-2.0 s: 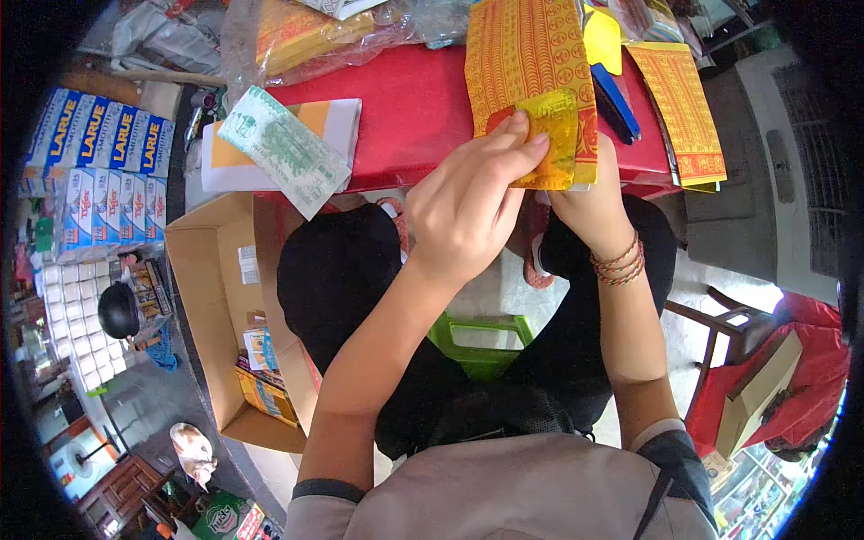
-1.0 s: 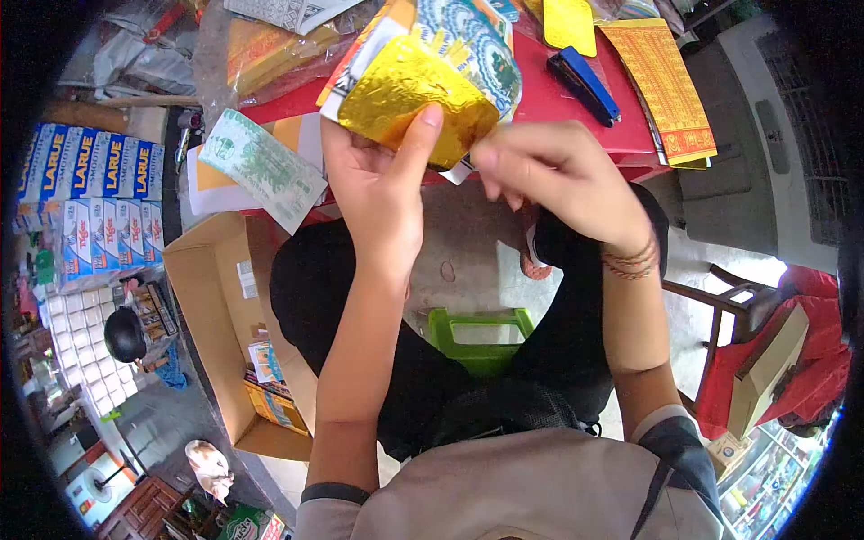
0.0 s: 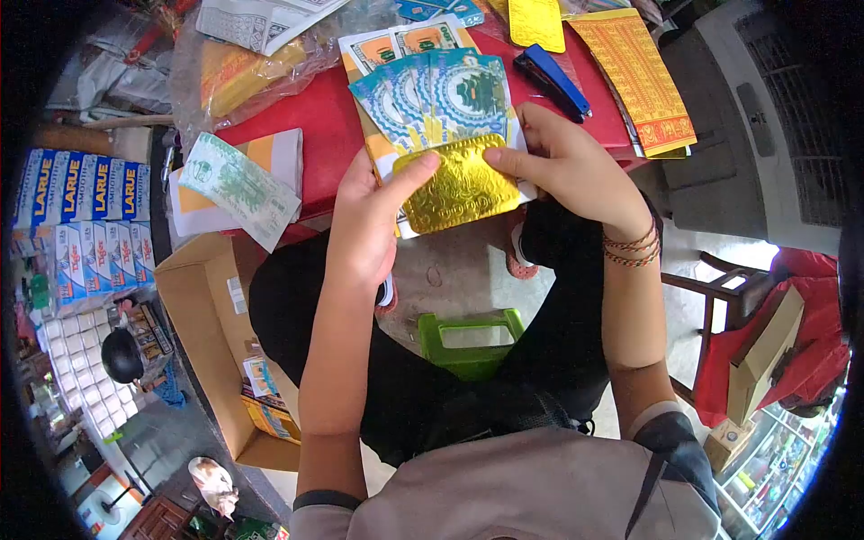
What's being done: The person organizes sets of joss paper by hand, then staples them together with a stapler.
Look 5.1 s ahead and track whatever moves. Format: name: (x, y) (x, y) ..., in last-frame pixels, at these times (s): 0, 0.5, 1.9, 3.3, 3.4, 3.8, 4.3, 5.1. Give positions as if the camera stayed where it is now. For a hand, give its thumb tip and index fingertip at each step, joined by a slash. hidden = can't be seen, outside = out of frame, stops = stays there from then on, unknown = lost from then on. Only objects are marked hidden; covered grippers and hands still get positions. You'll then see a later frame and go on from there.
joss paper bundle: (435, 119) (451, 134) (403, 70) (396, 62) (393, 61) (392, 61) (409, 57) (425, 55)
blue stapler: (553, 82) (546, 73) (545, 113) (469, 120) (466, 118) (458, 121) (471, 121) (469, 128)
gold foil sheet: (456, 184) (475, 189) (446, 112) (440, 99) (437, 98) (436, 99) (464, 105) (447, 125)
left hand: (431, 158)/(419, 129) (443, 158)/(417, 120) (436, 92)/(389, 61) (414, 102)/(387, 76) (410, 100)/(386, 76) (375, 92)/(366, 73) (405, 100)/(395, 74) (471, 142)/(437, 83)
right hand: (494, 156)/(500, 142) (531, 84)/(563, 66) (473, 104)/(491, 81) (458, 156)/(464, 86) (454, 154)/(461, 86) (457, 153)/(455, 93) (460, 161)/(464, 79) (468, 146)/(467, 98)

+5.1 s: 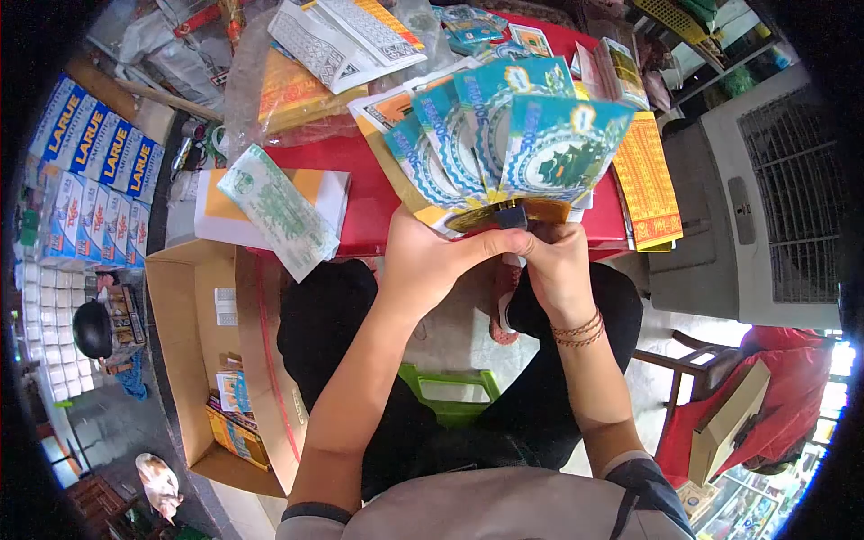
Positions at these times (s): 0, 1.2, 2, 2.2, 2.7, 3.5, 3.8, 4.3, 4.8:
joss paper bundle: (493, 148) (460, 138) (568, 261) (536, 267) (518, 275) (479, 249) (461, 210) (515, 200) (502, 216)
blue stapler: (510, 217) (547, 215) (613, 193) (627, 189) (601, 216) (595, 227) (643, 225) (616, 198) (595, 207)
gold foil sheet: (497, 213) (489, 198) hidden hidden hidden hidden hidden (518, 255) (495, 279)
left hand: (518, 234)/(498, 177) (479, 201)/(464, 169) (494, 226)/(506, 193) (491, 221)/(492, 189) (470, 207)/(460, 190) (423, 178)/(403, 166) (463, 195)/(447, 166) (499, 245)/(493, 213) (472, 228)/(477, 230)
right hand: (509, 233)/(512, 190) (543, 243)/(543, 195) (648, 185)/(624, 174) (645, 182)/(622, 167) (633, 190)/(586, 177) (630, 200)/(569, 193) (672, 203)/(620, 170) (636, 180)/(603, 172) (611, 183)/(574, 177)

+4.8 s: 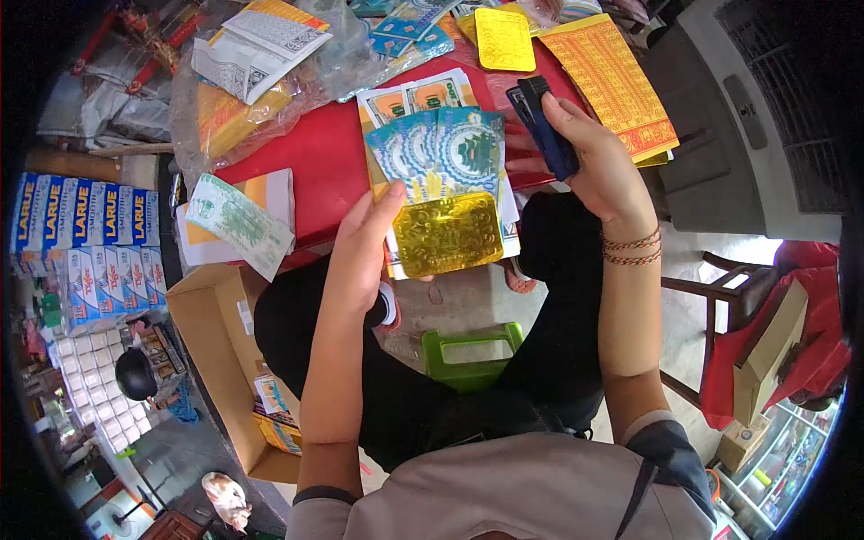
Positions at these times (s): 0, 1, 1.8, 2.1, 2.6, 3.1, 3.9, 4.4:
joss paper bundle: (437, 165) (446, 174) (444, 157) (458, 135) (442, 124) (443, 159) (399, 160) (397, 167)
blue stapler: (544, 127) (549, 126) (558, 117) (577, 103) (542, 108) (532, 118) (570, 142) (575, 145)
gold foil sheet: (447, 234) (459, 238) (469, 230) (477, 201) hidden hidden hidden hidden
left hand: (400, 188)/(419, 187) (397, 194)/(423, 184) (415, 203)/(382, 149) (411, 174)/(388, 128) (342, 142)/(448, 116) (433, 216)/(438, 182) (421, 240)/(384, 177) (415, 234)/(382, 183)
right hand: (552, 94)/(513, 100) (555, 96)/(521, 102) (574, 87)/(530, 89) (607, 76)/(537, 65) (588, 73)/(502, 51) (510, 112)/(511, 121) (488, 193)/(524, 97) (492, 198)/(533, 86)

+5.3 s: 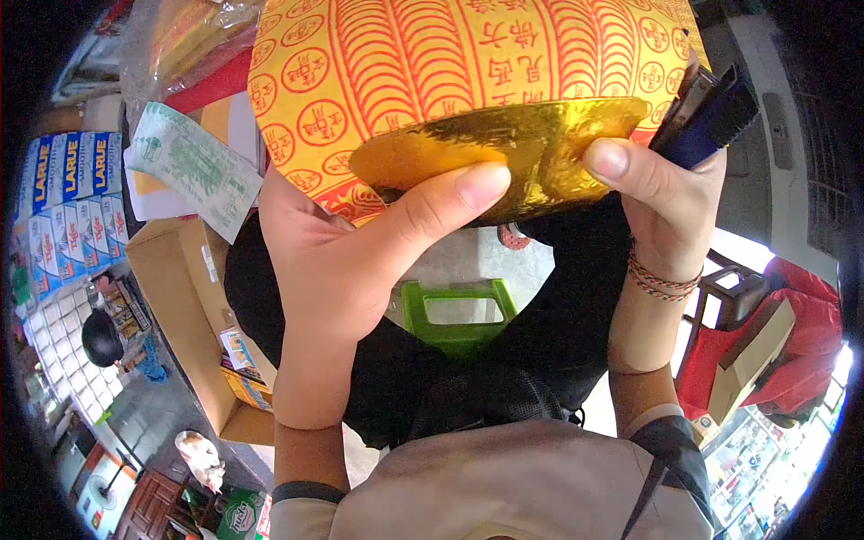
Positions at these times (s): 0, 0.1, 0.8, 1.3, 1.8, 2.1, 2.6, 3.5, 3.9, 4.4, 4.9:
joss paper bundle: (473, 88) (473, 91) (626, 60) (515, 92) (492, 79) (427, 64) (406, 61) (364, 73) (365, 47) (441, 24) (448, 7)
blue stapler: (707, 119) (707, 116) (779, 180) (759, 185) (564, 200) (512, 202) (487, 237) (489, 213) (834, 190) (691, 118) (711, 102)
gold foil sheet: hidden hidden hidden (526, 162) (491, 147) (455, 138) (435, 159) (414, 153) (401, 128) (495, 79) (470, 58)
left hand: (483, 211)/(440, 77) (489, 213)/(445, 75) (534, 193)/(397, 18) (487, 148)/(493, 85) (497, 161)/(458, 78) (458, 170)/(407, 72) (459, 236)/(402, 67) (454, 233)/(378, 63) (379, 180)/(300, 50) (496, 127)/(409, 26) (456, 89)/(387, 17)
right hand: (578, 152)/(584, 60) (585, 152)/(585, 60) (670, 167)/(735, 91) (676, 292)/(682, 91) (567, 181)/(573, 134) (549, 171)/(558, 149) (539, 188)/(549, 166) (531, 178)/(512, 135) unknown

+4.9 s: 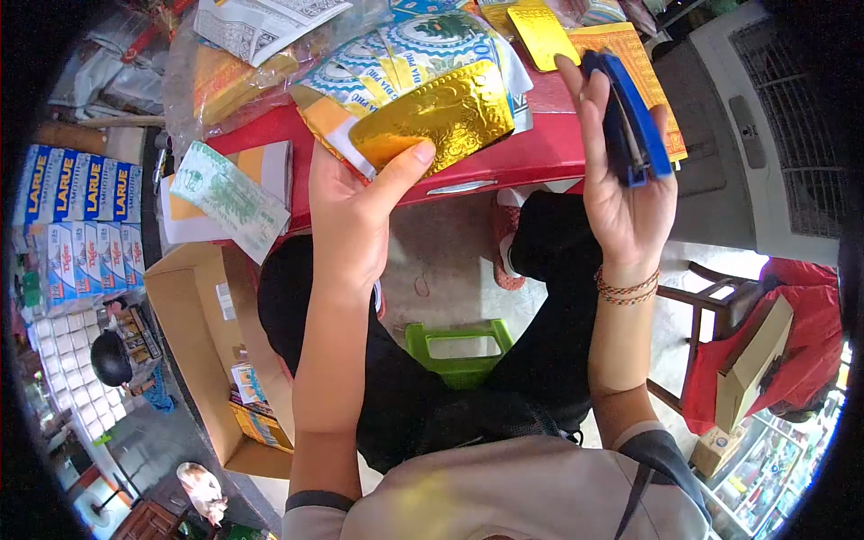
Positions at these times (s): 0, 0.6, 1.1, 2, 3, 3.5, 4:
joss paper bundle: (416, 88) (425, 102) (444, 101) (446, 100) (432, 98) (464, 97) (419, 89)
blue stapler: (628, 116) (490, 178) (503, 176) (491, 159) (524, 181) (538, 181) (562, 138)
gold foil sheet: (432, 121) (460, 137) (477, 141) (475, 133) (469, 141) (489, 142) (432, 131)
left hand: (423, 144)/(379, 96) (438, 148)/(408, 109) (456, 155)/(430, 123) (453, 147)/(427, 110) (453, 154)/(430, 121) (477, 166)/(443, 123) (388, 137)/(353, 98)
right hand: (671, 115)/(609, 58) (467, 201)/(481, 169) (483, 191)/(502, 162) (466, 176)/(496, 154) (503, 146)/(477, 140) (516, 146)/(506, 157) (530, 139)/(565, 106)

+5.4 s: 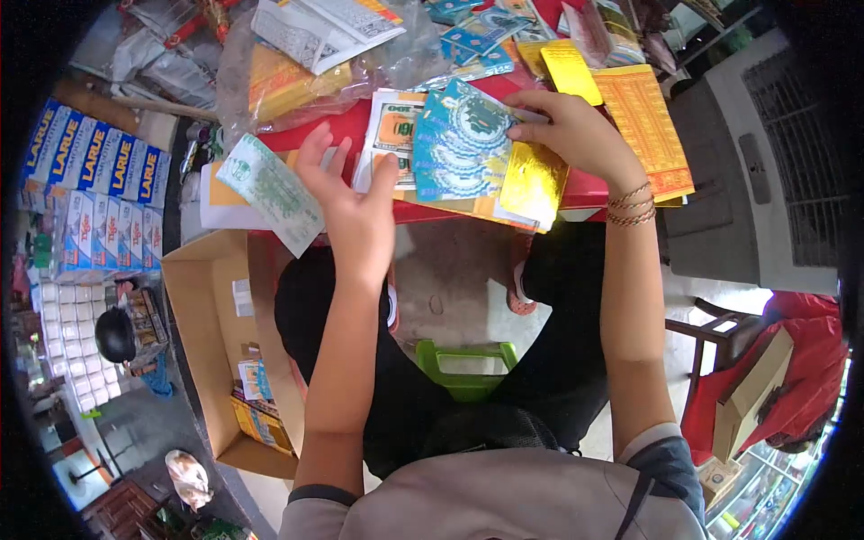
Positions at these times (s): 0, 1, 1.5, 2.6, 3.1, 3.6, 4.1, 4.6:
joss paper bundle: (456, 155) (477, 159) (480, 160) (472, 159) (466, 161) (455, 160) stops
gold foil sheet: (532, 185) (547, 166) (603, 173) (541, 166) (536, 168) stops
left hand: (391, 157)/(324, 127) (474, 166)/(479, 134) (478, 168)/(484, 136) (403, 145)/(408, 99) (384, 147)/(364, 108) (391, 162)/(347, 113) (382, 161)/(341, 113) (384, 160)/(344, 108)
right hand: (514, 138)/(514, 114) (539, 203)/(544, 123) (580, 210)/(592, 128) (533, 201)/(539, 121) (527, 204)/(534, 120) unknown

